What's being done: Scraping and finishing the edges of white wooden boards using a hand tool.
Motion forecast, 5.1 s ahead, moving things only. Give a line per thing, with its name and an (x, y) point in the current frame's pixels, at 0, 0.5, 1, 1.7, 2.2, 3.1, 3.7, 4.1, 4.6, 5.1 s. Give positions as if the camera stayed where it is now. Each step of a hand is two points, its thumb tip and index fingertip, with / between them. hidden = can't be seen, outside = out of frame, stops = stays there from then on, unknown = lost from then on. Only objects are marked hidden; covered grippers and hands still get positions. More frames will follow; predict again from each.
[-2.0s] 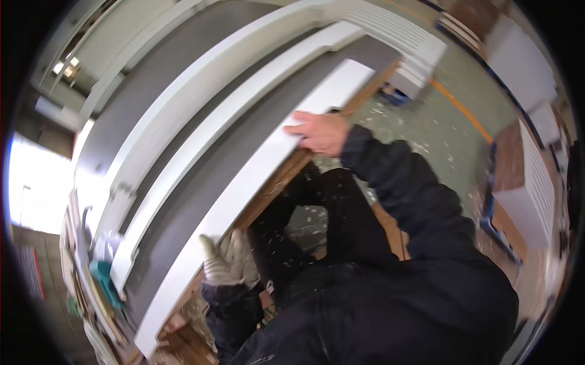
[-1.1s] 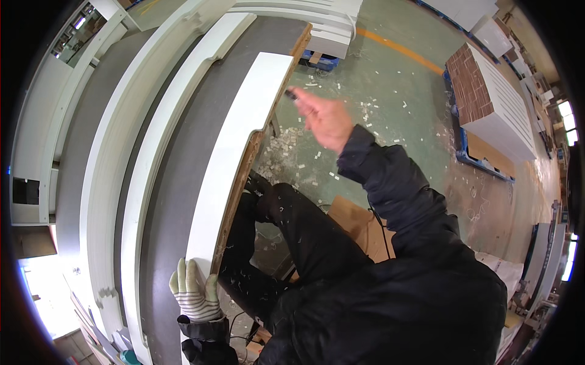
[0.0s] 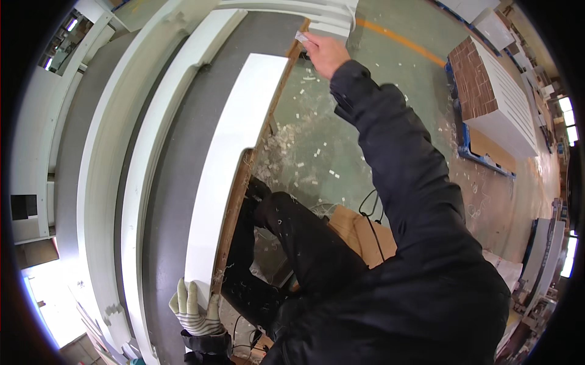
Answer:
long white notched board: (203, 237) (202, 252) (204, 247) (212, 236) (215, 226) (216, 227) (211, 227) (216, 224) (213, 226) (207, 224)
flat metal scraper blade: (303, 38) (252, 169) (268, 142) (292, 123) (251, 177) (219, 273) (230, 195) (218, 263) (224, 215) (218, 233)
left hand: (213, 297)/(189, 283) (214, 296)/(190, 282) (218, 288)/(194, 274) (226, 284)/(198, 266) (225, 281)/(198, 263) (220, 299)/(193, 292) (219, 318)/(180, 307) (223, 305)/(187, 294) (218, 323)/(186, 314) (224, 330)/(192, 324)
right hand: (301, 42)/(303, 38) (250, 165)/(263, 167) (264, 161)/(270, 160) (278, 140)/(273, 134) (262, 184)/(254, 177) (222, 276)/(243, 268) (233, 204)/(248, 214) (220, 268)/(242, 266) (229, 225)/(249, 233) (221, 243)/(243, 245)

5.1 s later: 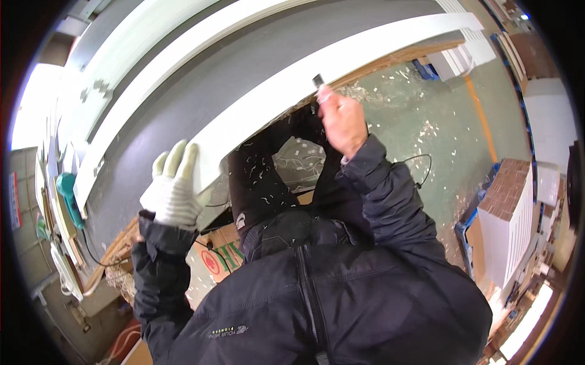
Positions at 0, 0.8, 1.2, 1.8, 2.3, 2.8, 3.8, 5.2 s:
long white notched board: (315, 69) (329, 55) (343, 48) (355, 38) (364, 35) (377, 32) (339, 55) outside
long white notched board: (172, 53) (172, 53) (172, 53) (172, 53) (172, 53) (172, 53) (172, 53) outside
flat metal scraper blade: (319, 83) (251, 133) (260, 132) (271, 146) (238, 160) (211, 194) (411, 49) (414, 118)
left hand: (210, 185)/(192, 147) (221, 173)/(211, 129) (226, 166)/(215, 123) (253, 141)/(240, 95) (235, 159)/(233, 114) (204, 167)/(207, 130) (138, 239)/(114, 200) (139, 104)/(130, 74)
right hand: (319, 89)/(321, 113) (256, 142)/(280, 154) (267, 139)/(294, 151) (278, 152)/(285, 159) (245, 166)/(262, 171) (220, 196)/(237, 200) (383, 38)/(382, 55) (397, 116)/(391, 125)

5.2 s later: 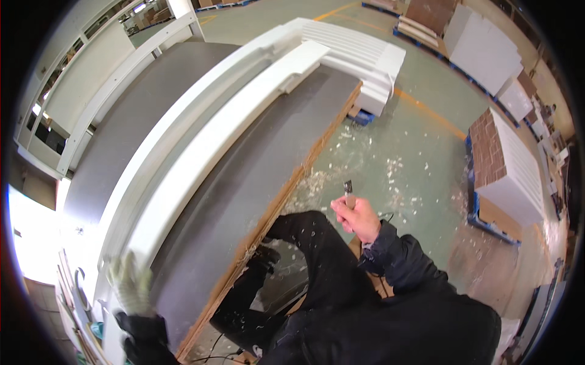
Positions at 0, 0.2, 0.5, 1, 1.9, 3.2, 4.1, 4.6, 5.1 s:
long white notched board: (187, 169) (244, 215) (262, 210) (277, 179) (272, 181) (265, 203) (265, 207) (265, 215) (255, 218)
flat metal scraper blade: (349, 193) (341, 180) (353, 134) (355, 84) (324, 128) hidden (297, 180) (272, 214) (244, 251)
left hand: (145, 274)/(128, 254) (189, 312)/(168, 295) (226, 277)/(205, 253) (217, 279)/(202, 259) (221, 282)/(208, 262) (232, 281)/(214, 260) (233, 282)/(217, 260) (232, 285)/(210, 260) (221, 300)/(202, 280)
right hand: (334, 203)/(335, 211) (342, 187)/(336, 195) (354, 142)/(356, 150) (353, 91)/(355, 101) (326, 137)/(333, 150) (333, 143)/(332, 153) (313, 182)/(314, 182) (291, 204)/(292, 207) (253, 246)/(268, 252)

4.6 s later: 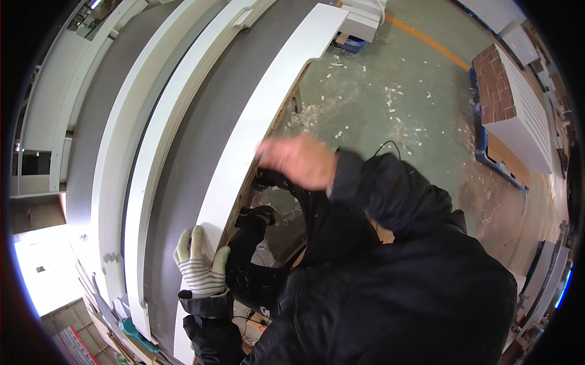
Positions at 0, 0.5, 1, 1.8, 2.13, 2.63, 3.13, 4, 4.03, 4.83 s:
long white notched board: (227, 182) (223, 184) (233, 165) (225, 171) (230, 164) (224, 152) (228, 142) (233, 113) (230, 116) (216, 128)
flat metal scraper blade: (251, 169) (227, 217) (231, 203) (226, 198) (243, 156) (223, 211) (236, 252) (231, 202) (229, 204) (235, 197)
left hand: (224, 254)/(195, 234) (218, 271)/(193, 256) (236, 246)/(197, 218) (225, 264)/(195, 248) (222, 300)/(188, 283) (226, 270)/(195, 250) (226, 265)/(195, 244) (228, 268)/(205, 246) (228, 268)/(205, 246) (214, 271)/(195, 256)
right hand: (267, 156)/(272, 158) (233, 211)/(255, 212) (233, 196)/(259, 202) (229, 201)/(249, 205) (242, 161)/(266, 173) (222, 217)/(251, 222) (242, 259)/(266, 243) (234, 214)/(261, 215) (231, 213)/(258, 215) (242, 199)/(250, 191)

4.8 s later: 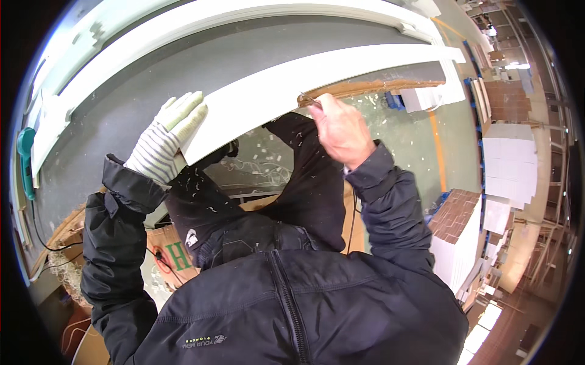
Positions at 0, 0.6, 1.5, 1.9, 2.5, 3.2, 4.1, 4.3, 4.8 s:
long white notched board: (375, 57) (377, 58) (360, 58) (377, 60) (410, 103) (165, 113) (270, 77) stops
flat metal scraper blade: (305, 100) (299, 116) (286, 117) (281, 118) (296, 100) (319, 74) (393, 81) (431, 87) (426, 85)
left hand: (195, 142)/(206, 107) (194, 141)/(205, 109) (199, 145)/(212, 106) (192, 152)/(207, 111) (264, 243)/(259, 187) (88, 141)/(113, 110) (220, 115)/(220, 86) (219, 117)/(217, 89) (218, 120)/(223, 92)
right hand: (313, 108)/(320, 110) (312, 125)/(306, 121) (248, 164)/(248, 159) (280, 140)/(273, 142) (409, 111)/(391, 84) (335, 83)/(322, 43) (393, 89)/(390, 97) (425, 88)/(419, 96) (429, 90)/(419, 101)

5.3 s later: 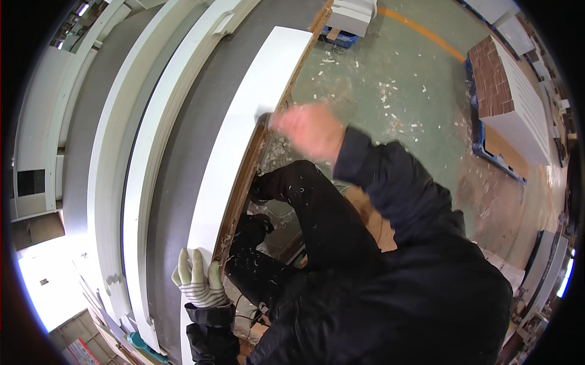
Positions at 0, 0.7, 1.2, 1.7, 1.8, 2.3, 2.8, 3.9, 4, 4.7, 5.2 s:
long white notched board: (207, 210) (208, 212) (211, 210) (211, 210) (211, 211) (210, 212) (211, 211) (218, 204) (219, 200) stops
flat metal scraper blade: (265, 119) (259, 117) (268, 115) (282, 93) (272, 113) (261, 140) (241, 185) (247, 154) (237, 186) (252, 174) (231, 223)
left hand: (214, 264)/(196, 251) (217, 265)/(198, 249) (219, 266)/(199, 250) (219, 265)/(200, 250) (219, 265)/(200, 249) (220, 265)/(200, 249) (218, 264)/(197, 249) (233, 238)/(203, 225) (238, 228)/(207, 214) (227, 284)/(195, 273) (223, 284)/(193, 274)
right hand: (270, 122)/(285, 134) (266, 143)/(270, 136) (268, 139)/(274, 134) (300, 111)/(297, 103) (297, 128)/(294, 121) (279, 143)/(280, 138) (264, 190)/(256, 182) (265, 171)/(260, 164) (260, 196)/(251, 188) (260, 181)/(261, 177) (247, 228)/(239, 222)

